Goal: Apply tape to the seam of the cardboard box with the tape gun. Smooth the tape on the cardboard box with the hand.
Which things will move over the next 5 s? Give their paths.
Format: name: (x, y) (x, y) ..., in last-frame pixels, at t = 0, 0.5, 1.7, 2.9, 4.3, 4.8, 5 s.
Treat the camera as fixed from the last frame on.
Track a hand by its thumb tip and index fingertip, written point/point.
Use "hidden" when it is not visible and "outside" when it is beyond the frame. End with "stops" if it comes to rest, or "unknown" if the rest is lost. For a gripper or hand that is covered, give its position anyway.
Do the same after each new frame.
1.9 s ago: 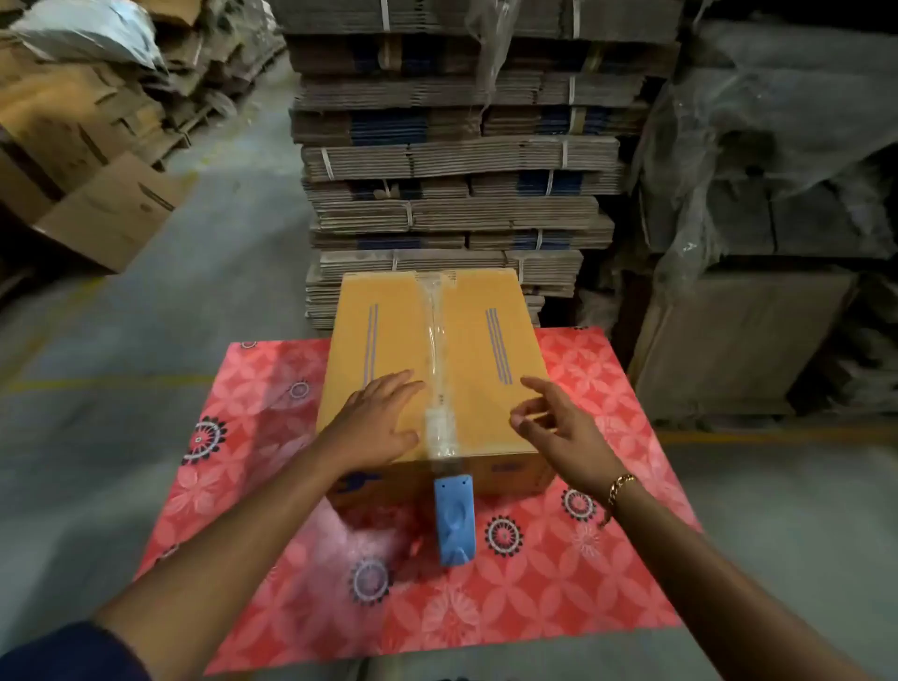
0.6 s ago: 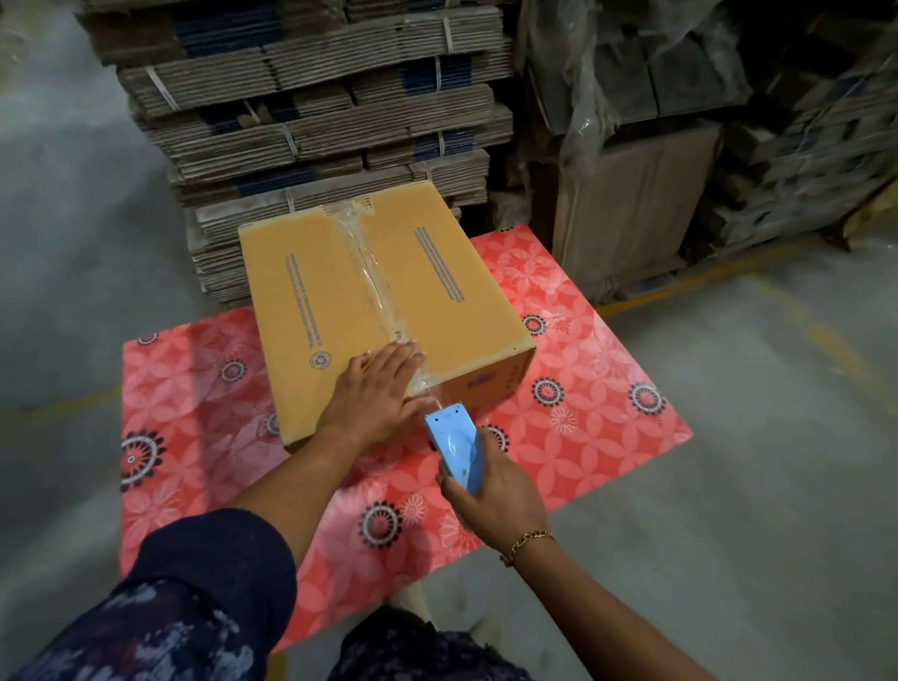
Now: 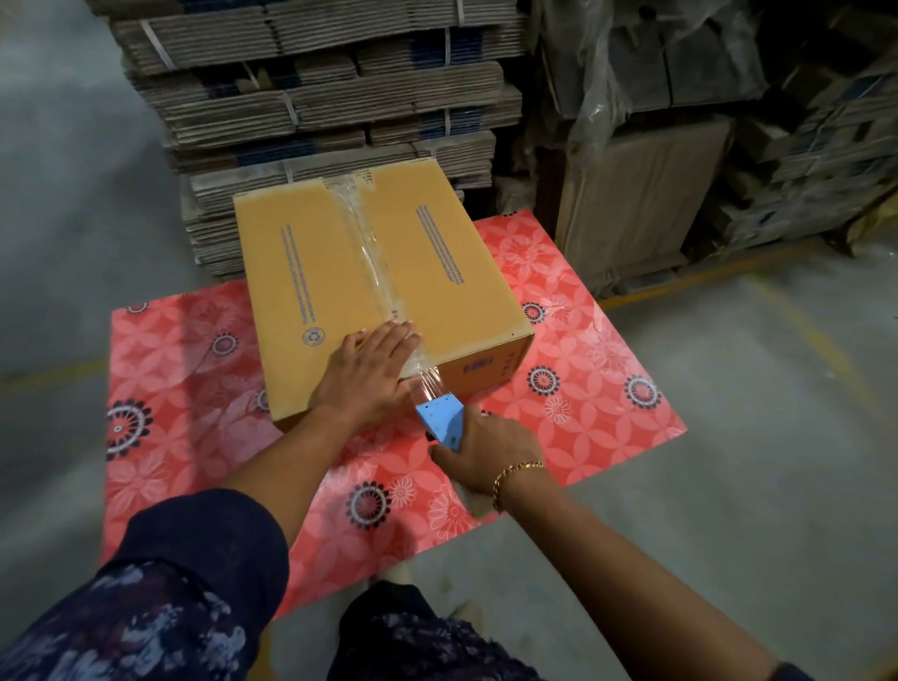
blue tape gun with tape roll: (449, 430) (531, 522) (456, 472) stops
left hand: (420, 374)/(412, 337) (417, 374)/(410, 334) (414, 375)/(410, 332) (394, 372)/(402, 384) (418, 375)/(399, 336) (404, 394)/(401, 335) (424, 373)/(393, 323)
right hand: (432, 441)/(468, 417) (486, 517)/(508, 506) (444, 379)/(442, 395) (435, 383)/(439, 390) (430, 366)/(428, 318) (438, 372)/(427, 321) (441, 372)/(425, 322)

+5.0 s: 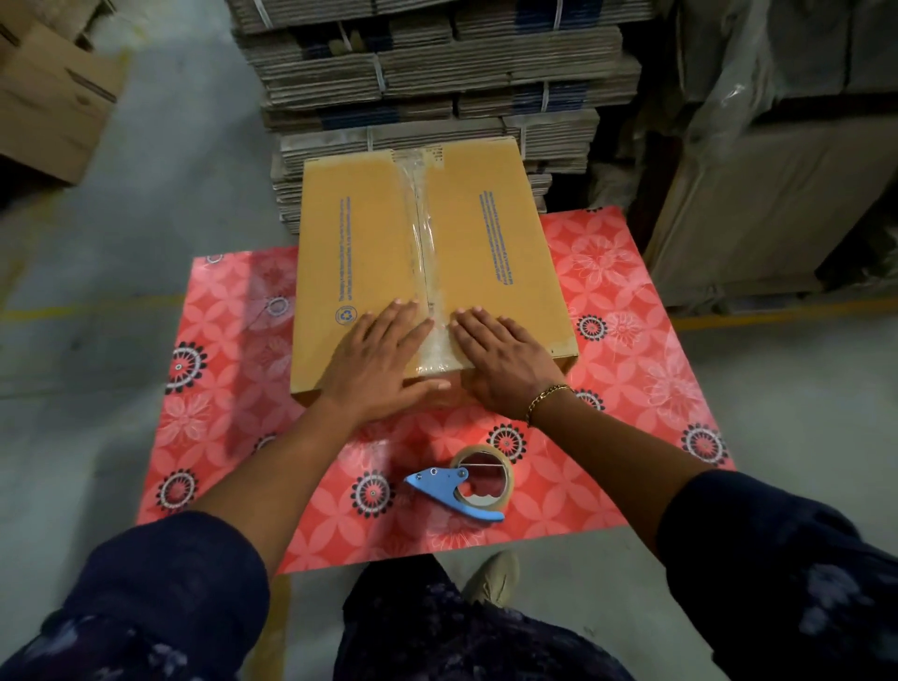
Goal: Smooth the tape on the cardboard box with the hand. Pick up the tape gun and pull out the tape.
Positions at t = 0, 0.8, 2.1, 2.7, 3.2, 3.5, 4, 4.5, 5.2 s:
brown cardboard box: (428, 267) (428, 267) (428, 267) (428, 267) (428, 267) (428, 267) (417, 280) (300, 294) (285, 301)
left hand: (442, 380)/(424, 319) (438, 379)/(414, 315) (435, 372)/(411, 317) (439, 378)/(414, 320) (424, 396)/(418, 317) (359, 361)/(323, 326) (323, 361)/(308, 366) (200, 383)/(188, 379) (360, 360)/(351, 324)
right hand: (463, 381)/(458, 324) (446, 380)/(448, 308) (439, 371)/(445, 313) (441, 376)/(447, 315) (465, 376)/(445, 312) (502, 339)/(519, 294) (512, 324)/(537, 331) (386, 339)/(423, 328) (502, 448)/(527, 459)

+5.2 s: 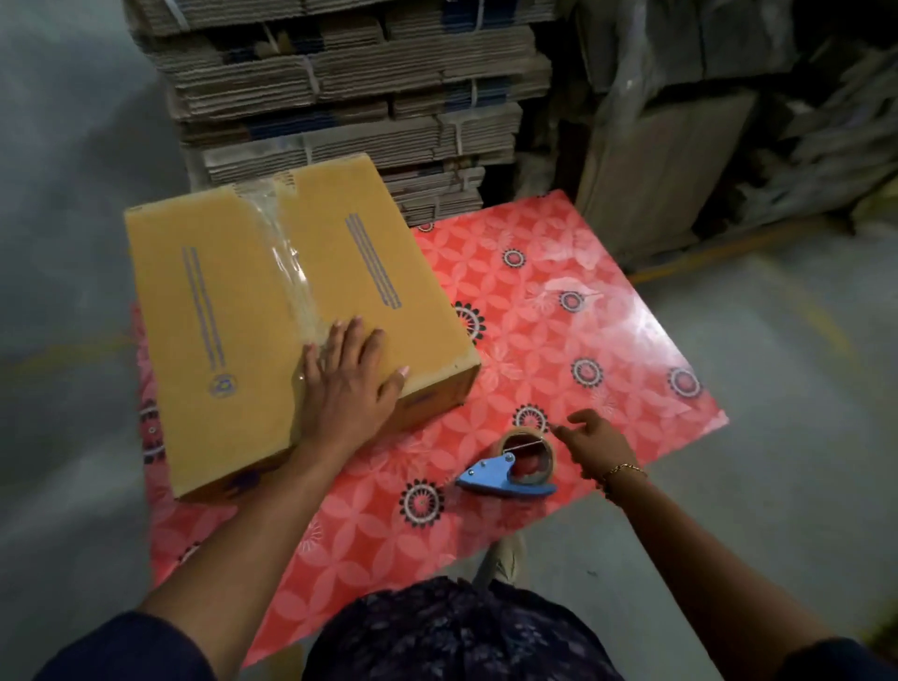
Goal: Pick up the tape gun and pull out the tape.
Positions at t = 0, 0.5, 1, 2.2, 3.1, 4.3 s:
blue tape gun with tape roll: (511, 468) (519, 459) (543, 326) (508, 211) (445, 312) (439, 317)
left hand: (402, 372)/(376, 338) (395, 369)/(378, 353) (527, 307)/(578, 319) (520, 200)/(541, 203) (433, 308)/(435, 303) (452, 390)/(452, 388)
right hand: (547, 425)/(565, 430) (543, 451)/(548, 448) (555, 269)/(523, 235) (563, 307)/(572, 330) (500, 391)/(509, 403) (478, 384)/(470, 407)

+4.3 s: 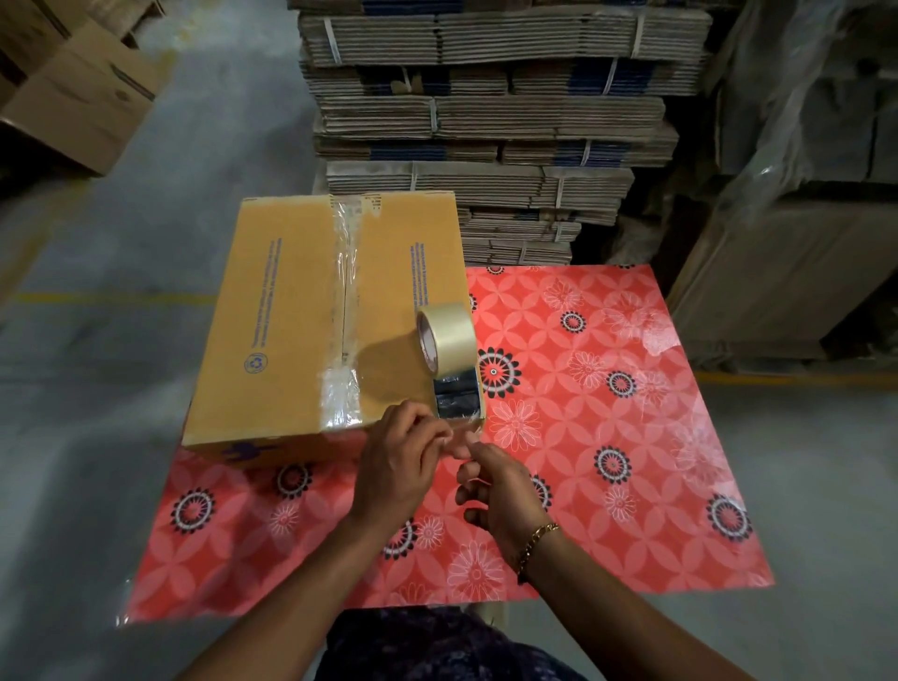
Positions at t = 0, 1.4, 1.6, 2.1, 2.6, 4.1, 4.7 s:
left hand: (441, 435)/(442, 433) (466, 437)/(461, 439) (461, 435)/(459, 439) (462, 429)/(456, 439) (472, 423)/(442, 431) (466, 421)/(473, 441) (446, 447)/(444, 455)
right hand: (463, 438)/(450, 458) (498, 429)/(496, 426) (494, 430)/(493, 399) (491, 423)/(495, 430) (493, 426)/(495, 427) (483, 418)/(480, 437) (469, 393)/(491, 370)

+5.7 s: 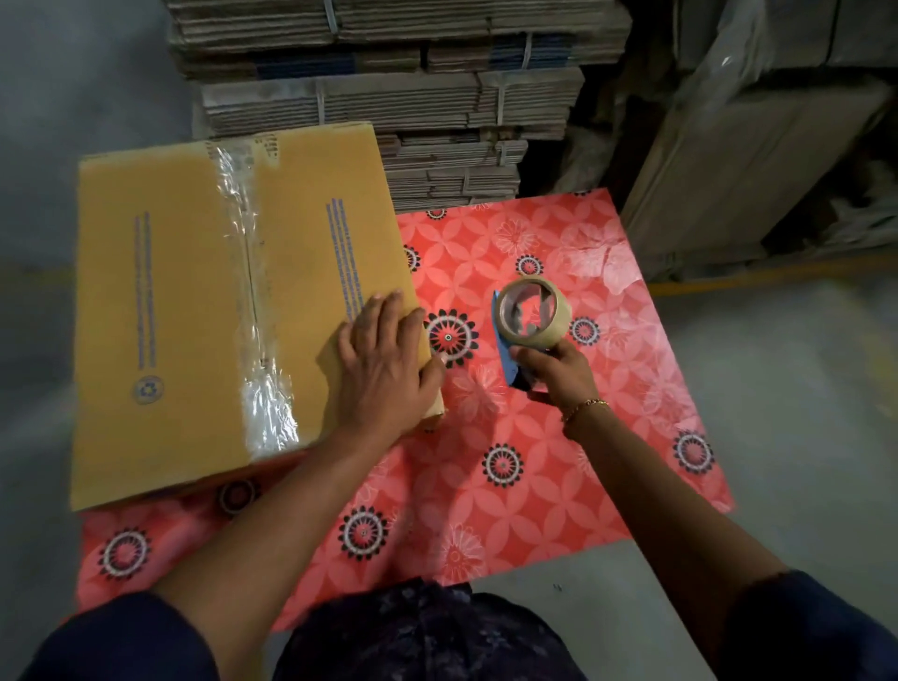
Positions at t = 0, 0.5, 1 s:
blue tape gun with tape roll: (526, 327) (555, 325) (559, 327)
right hand: (512, 354)/(524, 348) (546, 341)/(548, 346) (574, 338)/(568, 349)

